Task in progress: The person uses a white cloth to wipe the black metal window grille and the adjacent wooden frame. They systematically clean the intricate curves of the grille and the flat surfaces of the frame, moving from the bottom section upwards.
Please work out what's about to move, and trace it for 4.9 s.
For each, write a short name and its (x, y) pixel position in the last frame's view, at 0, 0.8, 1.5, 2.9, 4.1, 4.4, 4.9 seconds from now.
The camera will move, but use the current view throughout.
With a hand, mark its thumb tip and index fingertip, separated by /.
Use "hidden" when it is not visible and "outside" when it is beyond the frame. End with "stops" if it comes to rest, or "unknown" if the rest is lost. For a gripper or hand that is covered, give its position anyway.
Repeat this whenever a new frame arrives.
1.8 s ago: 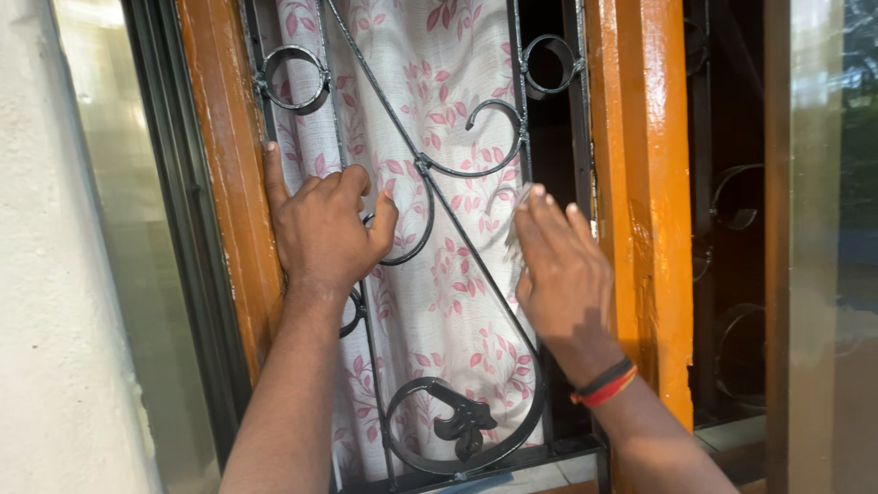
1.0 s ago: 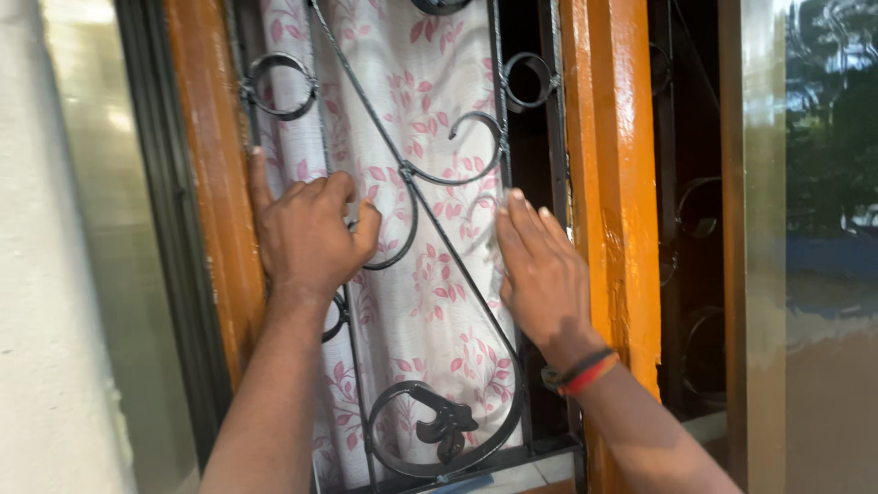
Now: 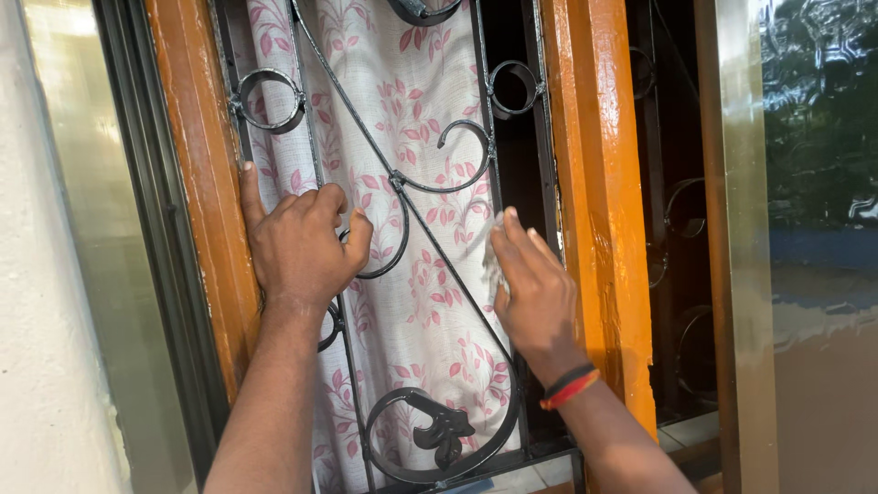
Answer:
crumpled white cloth: (494, 258) (491, 237) (493, 253) (493, 240) (515, 199) (519, 200) (502, 195)
right hand: (507, 277)/(495, 232) (511, 260)/(493, 222) (511, 266)/(493, 227) (504, 259)/(492, 224) (515, 200)/(512, 186) (512, 203)/(503, 196) (525, 203)/(510, 161)

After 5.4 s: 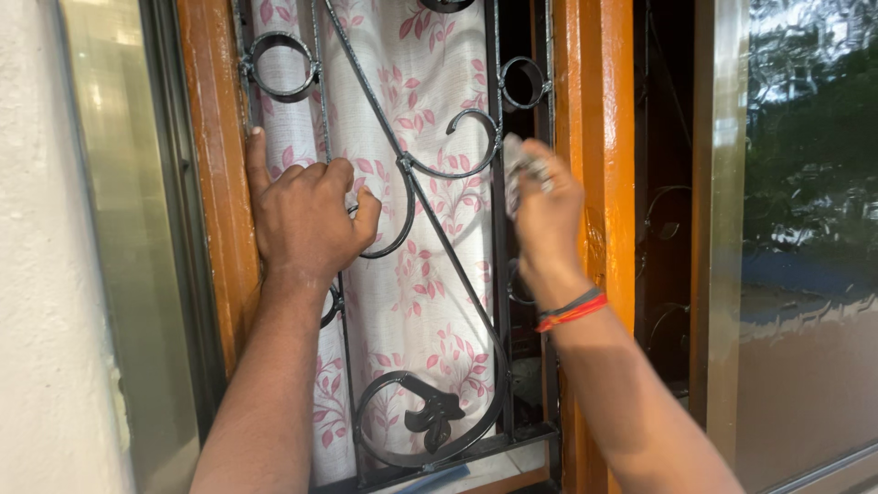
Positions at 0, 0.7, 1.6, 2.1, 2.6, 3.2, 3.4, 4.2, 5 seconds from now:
crumpled white cloth: (521, 172) (556, 116) (548, 202) (554, 103) (543, 205) (557, 232) (525, 264) (510, 269) (501, 276)
left hand: (359, 189)/(346, 183) (361, 186)/(344, 182) (359, 189)/(344, 182) (357, 186)/(343, 180) (359, 185)/(344, 179) (359, 186)/(345, 183) (362, 190)/(347, 185) (364, 191)/(350, 198) (347, 196)/(336, 207)
right hand: (524, 172)/(523, 137) (547, 183)/(534, 162) (536, 278)/(539, 238) (532, 176)/(534, 149) (532, 240)/(516, 217) (554, 289)/(524, 215) (548, 284)/(535, 216) (528, 277)/(532, 212) (517, 279)/(520, 220)

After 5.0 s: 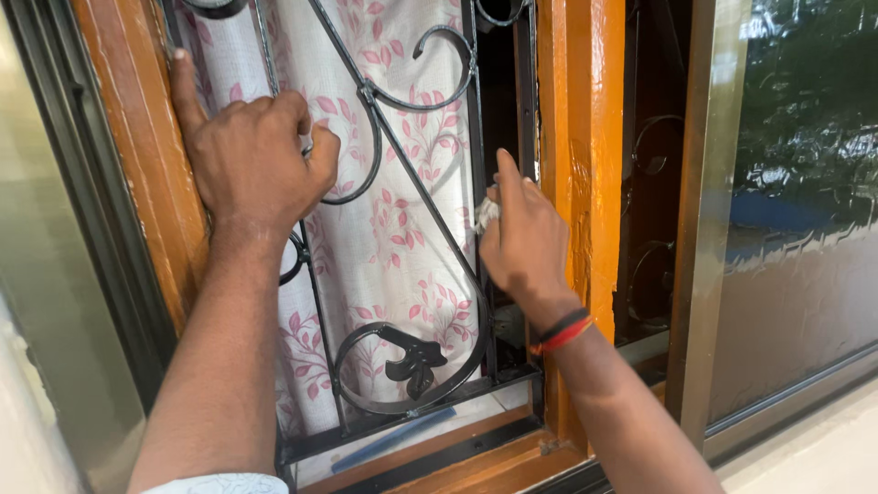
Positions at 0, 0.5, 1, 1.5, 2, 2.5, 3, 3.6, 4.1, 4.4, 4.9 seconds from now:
crumpled white cloth: (487, 213) (482, 199) (476, 196) (474, 216) (469, 165) (459, 156) (463, 148) (481, 198) (497, 212) (500, 220) (500, 198)
left hand: (307, 124)/(297, 138) (313, 126)/(286, 79) (301, 132)/(214, 36) (305, 146)/(296, 116) (283, 78)/(291, 92) (278, 65)/(275, 74) (283, 62)/(281, 72) (298, 109)/(292, 112) (345, 127)/(335, 121) (350, 131)/(342, 130) (341, 122)/(330, 122)
right hand: (505, 215)/(508, 149) (497, 198)/(486, 162) (490, 200)/(484, 163) (486, 219)/(483, 185) (486, 174)/(487, 144) (474, 161)/(478, 143) (481, 152)/(481, 136) (492, 202)/(490, 167) (507, 217)/(513, 184) (509, 221)/(515, 188) (512, 200)/(509, 170)

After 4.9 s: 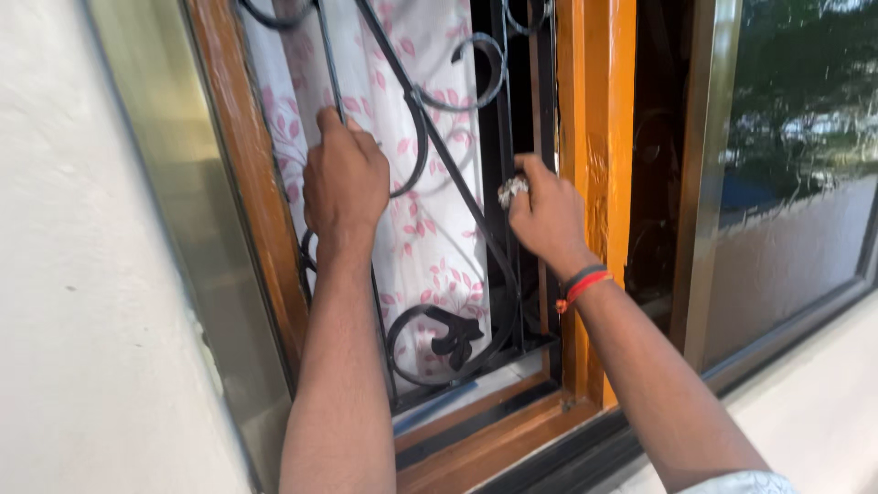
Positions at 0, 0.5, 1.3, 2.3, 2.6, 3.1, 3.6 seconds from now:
crumpled white cloth: (512, 189) (513, 187) (517, 188) (519, 202) (525, 209) (521, 243) (528, 280)
right hand: (524, 191)/(518, 162) (524, 184)/(516, 156) (533, 202)/(519, 158) (536, 217)/(524, 178) (535, 253)/(513, 206) (533, 289)/(514, 245) (537, 301)/(532, 265)

